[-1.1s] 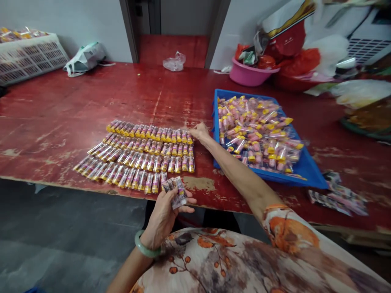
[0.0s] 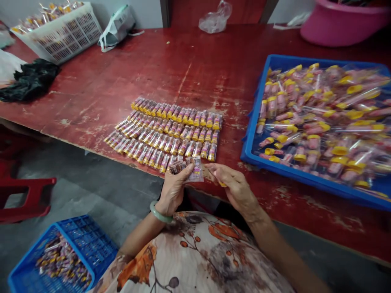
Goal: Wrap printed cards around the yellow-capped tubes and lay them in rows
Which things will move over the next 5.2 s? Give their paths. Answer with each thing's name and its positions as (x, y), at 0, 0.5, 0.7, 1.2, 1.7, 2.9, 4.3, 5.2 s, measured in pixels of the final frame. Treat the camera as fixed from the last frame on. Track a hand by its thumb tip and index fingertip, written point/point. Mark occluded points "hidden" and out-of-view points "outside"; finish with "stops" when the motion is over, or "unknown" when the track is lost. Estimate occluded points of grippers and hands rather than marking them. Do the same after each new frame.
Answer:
stack of printed cards: (186, 168) (181, 169) (181, 170) (183, 173) (184, 173) (188, 173) (198, 183) (198, 185)
yellow-capped pink tube: (215, 175) (207, 193) (207, 187) (206, 187) (208, 187) (212, 188) (216, 184) (218, 187)
left hand: (197, 165)/(193, 161) (192, 163)/(190, 160) (191, 164)/(190, 161) (191, 164)/(190, 162) (193, 165)/(193, 163) (200, 169)/(201, 168) (220, 194)/(215, 183) (221, 197)/(217, 186)
right hand: (213, 171)/(205, 167) (205, 195)/(205, 189) (208, 191)/(207, 186) (209, 193)/(208, 185) (212, 195)/(211, 185) (214, 197)/(216, 190) (227, 200)/(225, 193) (230, 202)/(224, 199)

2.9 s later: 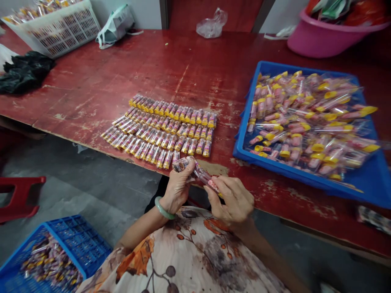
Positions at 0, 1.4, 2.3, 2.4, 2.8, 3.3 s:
stack of printed cards: (184, 166) (193, 173) stops
left hand: (196, 161)/(196, 161) (213, 182)/(210, 173) (214, 185)/(211, 176) stops
right hand: (208, 187)/(210, 179) (220, 188)/(219, 180) (222, 190)/(217, 185) stops

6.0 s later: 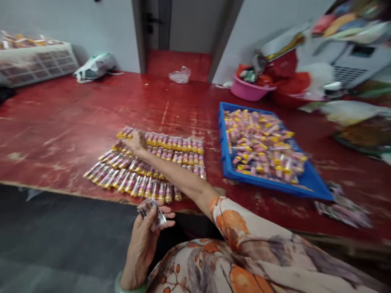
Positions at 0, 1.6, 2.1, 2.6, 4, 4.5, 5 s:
stack of printed cards: (151, 212) (210, 211) (187, 219) (164, 215) (170, 214) (182, 212) (188, 215)
yellow-capped pink tube: hidden (217, 196) (203, 203) hidden (187, 209) (198, 208) (203, 207)
left hand: (160, 205)/(162, 203) (229, 210)/(218, 202) (207, 221)/(196, 212) (170, 212)/(167, 207) (187, 209)/(181, 206) (201, 213)/(195, 210) (209, 215)/(203, 216)
right hand: (122, 137)/(127, 138) (216, 201)/(212, 191) (200, 212)/(197, 195) unknown

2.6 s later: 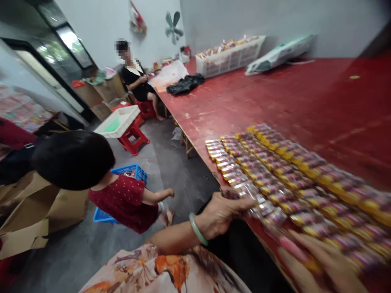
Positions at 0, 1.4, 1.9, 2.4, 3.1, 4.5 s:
stack of printed cards: (246, 198) (251, 205) (267, 216) (272, 224) (275, 228) (261, 221)
yellow-capped pink tube: hidden (274, 222) (294, 236) (305, 243) (307, 248) (287, 236)
left hand: (256, 199)/(252, 198) (277, 221)/(267, 214) (295, 241)/(285, 235) (307, 255)/(293, 251) (313, 263)/(296, 255) (288, 244)/(282, 250)

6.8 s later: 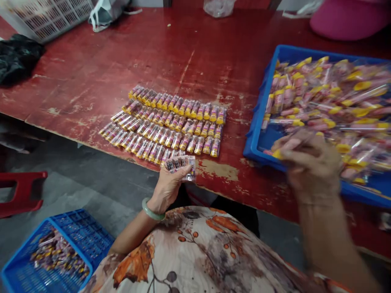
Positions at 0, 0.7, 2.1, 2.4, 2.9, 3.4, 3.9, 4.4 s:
stack of printed cards: (180, 165) (171, 171) (164, 172) (166, 172) (169, 173) (177, 182) stops
yellow-capped pink tube: (290, 146) (196, 167) (190, 185) (191, 185) (187, 185) (194, 185) stops
left hand: (194, 165)/(189, 161) (184, 169)/(180, 163) (178, 167)/(175, 164) (179, 170)/(176, 165) (182, 176)/(179, 168) (194, 191)/(191, 176) stops
right hand: (273, 149)/(277, 150) (189, 171)/(194, 167) (189, 189)/(191, 180) (188, 190)/(192, 183) (198, 197)/(193, 185) (205, 194)/(200, 192) (205, 194)/(200, 195) (202, 193)/(196, 195)

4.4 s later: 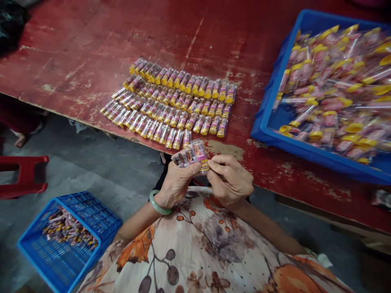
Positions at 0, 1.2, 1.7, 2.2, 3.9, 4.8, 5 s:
stack of printed cards: (185, 157) (179, 157) (153, 147) (125, 130) (102, 116) (109, 117) (111, 114)
yellow-capped pink tube: (201, 158) (193, 154) (169, 144) (135, 118) (140, 91) hidden hidden
left hand: (203, 163)/(200, 153) (194, 159)/(192, 151) (165, 147)/(170, 139) (132, 121)/(139, 121) (108, 111)/(108, 107) (108, 115)/(110, 112) (113, 119)/(113, 113)
right hand: (211, 166)/(205, 167) (204, 165)/(199, 164) (162, 135)/(164, 126) (129, 104)/(132, 102) (137, 81)/(141, 84) (115, 103)/(115, 103) (116, 104)/(116, 105)

